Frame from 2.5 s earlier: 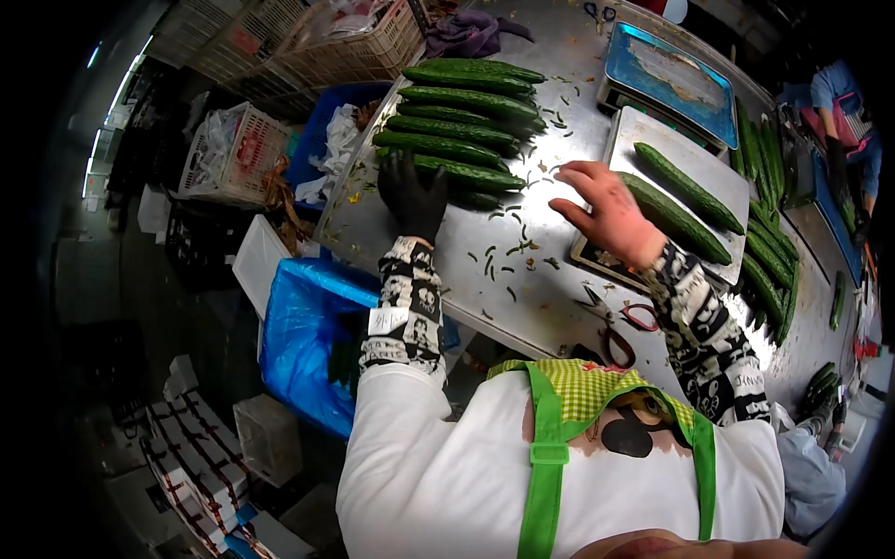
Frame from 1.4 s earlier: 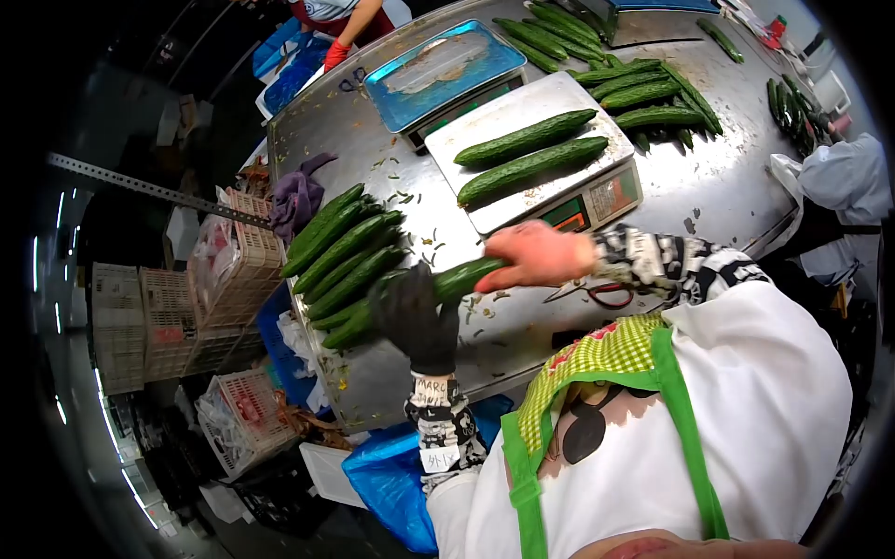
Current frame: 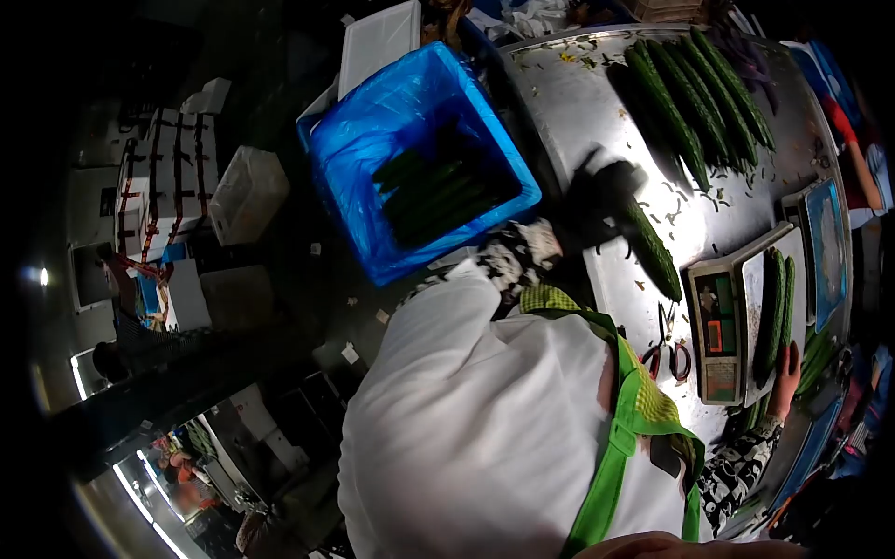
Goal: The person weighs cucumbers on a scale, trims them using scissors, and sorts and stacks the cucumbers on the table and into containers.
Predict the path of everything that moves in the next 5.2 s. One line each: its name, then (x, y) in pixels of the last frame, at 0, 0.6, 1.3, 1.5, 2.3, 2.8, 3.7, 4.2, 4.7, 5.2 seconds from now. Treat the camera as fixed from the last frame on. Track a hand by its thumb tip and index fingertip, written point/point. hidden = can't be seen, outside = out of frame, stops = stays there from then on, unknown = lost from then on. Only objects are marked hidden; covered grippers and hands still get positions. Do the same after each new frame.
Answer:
red-handled scissors: (666, 349) (666, 349) (666, 349) (680, 348) (682, 385) (696, 363) (679, 406) (665, 427) stops
slender green cucumber: (787, 307) (787, 307) (787, 307) (787, 307) (787, 307) (787, 307) (787, 307) (787, 307) (785, 312) (804, 335)
long green cucumber: hidden hidden hidden hidden (584, 228) (648, 304) (701, 327) (761, 331) (764, 329) (771, 330)
left hand: (631, 229)/(642, 177) (414, 159)/(395, 142) (432, 161)/(421, 146) (444, 162)/(435, 148) (584, 251)/(593, 239) (644, 326)/(649, 311) (693, 343)/(725, 334) (758, 346)/(774, 359) (756, 343)/(783, 347) (759, 347)/(796, 341)
right hand: (788, 351)/(792, 341) (719, 341)/(730, 322) (659, 383)/(684, 370) (661, 379)/(685, 368) (665, 389)/(684, 369) (680, 370)/(695, 335) (664, 422)/(678, 416) (737, 422)/(750, 421) (786, 339)/(793, 331) (811, 348)/(803, 348)

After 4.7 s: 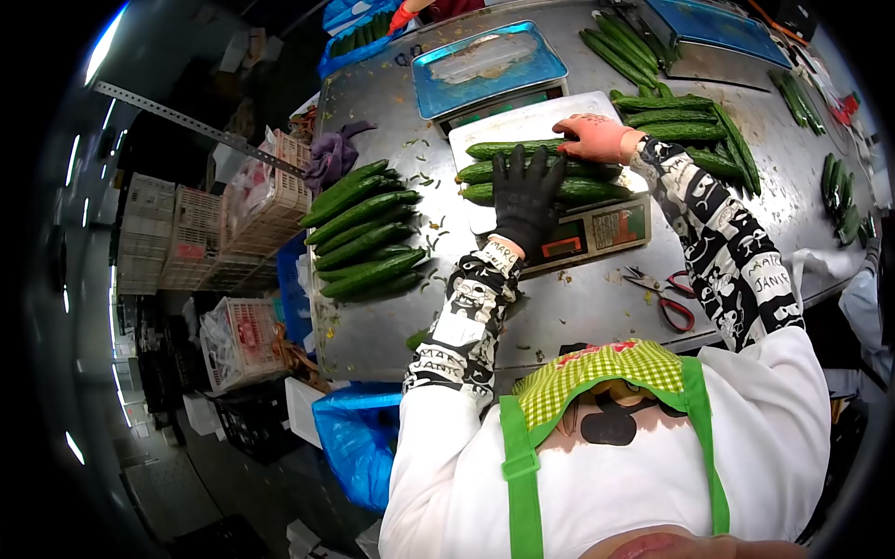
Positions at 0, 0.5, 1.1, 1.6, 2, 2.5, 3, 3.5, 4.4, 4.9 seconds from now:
slender green cucumber: (534, 148) (556, 114) (603, 314) stops
long green cucumber: (537, 169) (537, 169) (537, 169) (537, 169) (537, 169) (537, 169) (537, 169) (537, 156) (751, 157) (769, 150)
long green cucumber: (545, 191) (547, 179) (539, 183) (539, 183) (539, 183) (539, 183) (539, 183) (546, 179) (744, 158) (762, 162)
left hand: (560, 202)/(562, 162) (566, 195)/(554, 141) (452, 186)/(433, 172) (465, 190)/(440, 173) (474, 201)/(469, 179) (434, 186)/(429, 188) (446, 167)/(455, 159) (430, 182)/(423, 188) (470, 336)/(464, 342) (492, 353)/(477, 343)
right hand: (560, 149)/(557, 128) (564, 108)/(573, 109) (631, 333)/(631, 307) (583, 243)/(571, 166) (557, 203)/(524, 130) (555, 198)/(524, 134) (555, 197)/(525, 134) (555, 195)/(530, 142) (736, 198)/(751, 166) (763, 161)/(769, 159)

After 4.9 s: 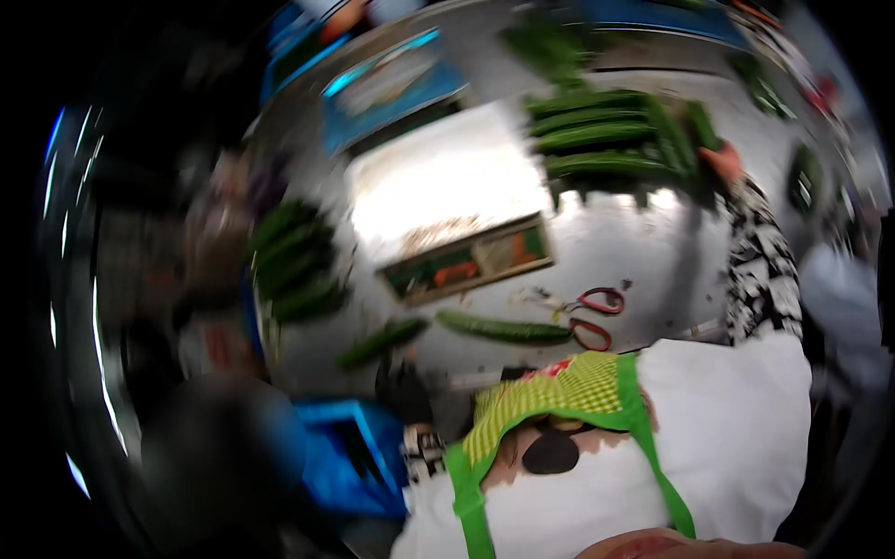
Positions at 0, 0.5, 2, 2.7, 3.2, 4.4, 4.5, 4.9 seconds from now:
thick green cucumber: (382, 342) (382, 342) (360, 320) (323, 334) stops
slender green cucumber: (503, 330) (503, 330) (495, 298) (430, 187) (446, 186) stops
long green cucumber: (695, 151) (680, 136) stops
green cucumber: (276, 219) (276, 219) (276, 219) (276, 219) (276, 219) (264, 234) (265, 234) (245, 243)
left hand: (407, 366)/(392, 357) (377, 381)/(349, 370) (376, 348)/(360, 317) (335, 343)/(318, 320) (302, 278)/(277, 268) (309, 213)/(301, 200) (304, 213)/(296, 203) (256, 225)/(248, 219)
right hand: (703, 149)/(713, 145) (695, 109)/(698, 103) (516, 324)/(503, 296) (450, 199)/(430, 180) (450, 206)/(430, 172) (496, 284)/(487, 252) (495, 286)/(487, 254) (511, 294)/(509, 263)

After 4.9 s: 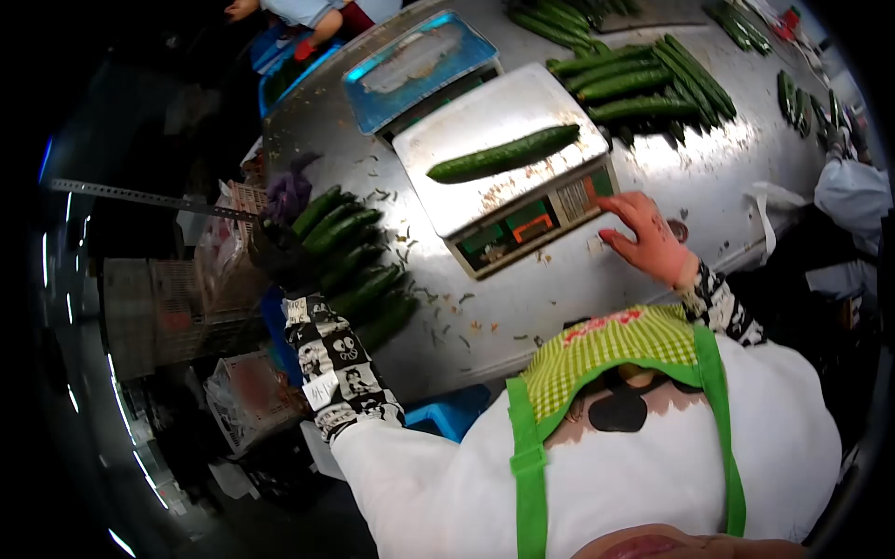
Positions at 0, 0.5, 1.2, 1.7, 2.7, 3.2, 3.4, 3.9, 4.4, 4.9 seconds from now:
slender green cucumber: (503, 155) (503, 155) (503, 155) (503, 155) (531, 138) (696, 57) (695, 55) (675, 55) hidden hidden
green cucumber: (280, 245) (499, 186) (536, 158) (516, 164) (529, 162) (686, 64) (690, 63) (673, 67) hidden hidden
left hand: (292, 220)/(281, 217) (552, 181)/(565, 169) (518, 174)/(497, 127) (420, 229)/(367, 223) (485, 326)/(458, 324) (483, 329)/(459, 325) (487, 328)/(464, 323) (482, 318)/(454, 315) (489, 325)/(453, 325) (482, 334)/(459, 328)
right hand: (606, 236)/(603, 203) (629, 216)/(623, 188) (647, 213)/(642, 189) (572, 145)/(559, 82) (560, 185)/(532, 115) (702, 91)/(700, 51) (709, 86)/(701, 48) (691, 81)/(674, 52) (645, 66)/(627, 33) (424, 318)/(398, 304)

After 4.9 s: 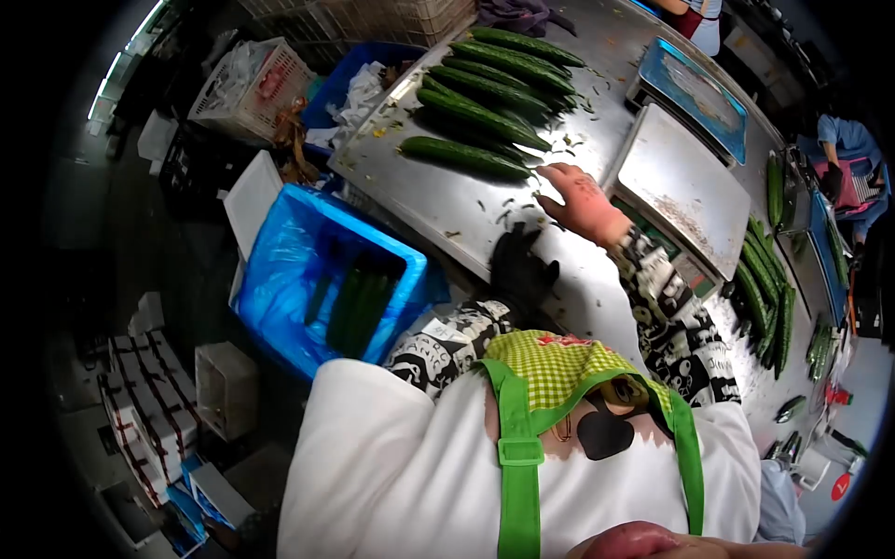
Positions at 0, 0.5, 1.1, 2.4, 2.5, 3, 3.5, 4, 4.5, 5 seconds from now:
thick green cucumber: (464, 158) (458, 175) (480, 189) (455, 181) (454, 181) (463, 189) (481, 197) (508, 206) (597, 208) (684, 206)
long green cucumber: (484, 120) (484, 120) (484, 120) (461, 148) (467, 153) (489, 176) (514, 193) (532, 182) (621, 186) (700, 183)
left hand: (553, 263)/(544, 238) (404, 168)/(398, 133) (406, 162)/(404, 158) (439, 157)/(451, 149) (437, 150)/(460, 145) (475, 188)/(487, 173) (509, 207)/(519, 180) (491, 155)/(520, 146) (619, 189)/(639, 174) (601, 250)/(602, 250)
right hand: (544, 200)/(543, 169) (487, 206)/(506, 193) (517, 227)/(529, 226) (492, 191)/(502, 156) (492, 209)/(504, 169) (508, 178)/(521, 138) (550, 110)/(536, 105) (666, 226)/(649, 215) (648, 280)/(682, 214) (714, 249)/(730, 192)

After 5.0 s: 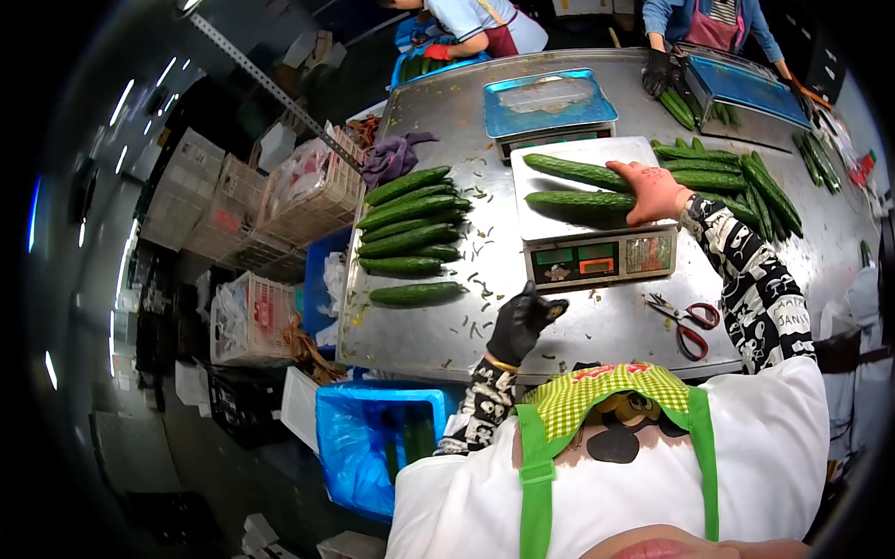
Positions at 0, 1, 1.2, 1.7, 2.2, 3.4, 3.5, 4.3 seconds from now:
dark green cucumber: (417, 293) (417, 293) (417, 293) (417, 293) (417, 293) (426, 304) (433, 305) (441, 300)
green cucumber: (401, 266) (401, 266) (401, 262) (414, 278) (433, 289) (431, 281) (439, 282) (448, 280)
left hand: (544, 303)/(547, 302) (408, 295)/(399, 264) (406, 290)/(393, 254) (441, 298)/(422, 265) (433, 309)/(420, 283) (395, 299)/(406, 262) (404, 299)/(415, 263) (421, 295)/(432, 266)
right hand: (632, 218)/(608, 161) (628, 219)/(605, 154) (622, 215)/(597, 149) (597, 263)/(571, 196) (643, 313)/(643, 259) (502, 296)/(498, 318) (495, 301)/(496, 325) (545, 334)/(553, 336)

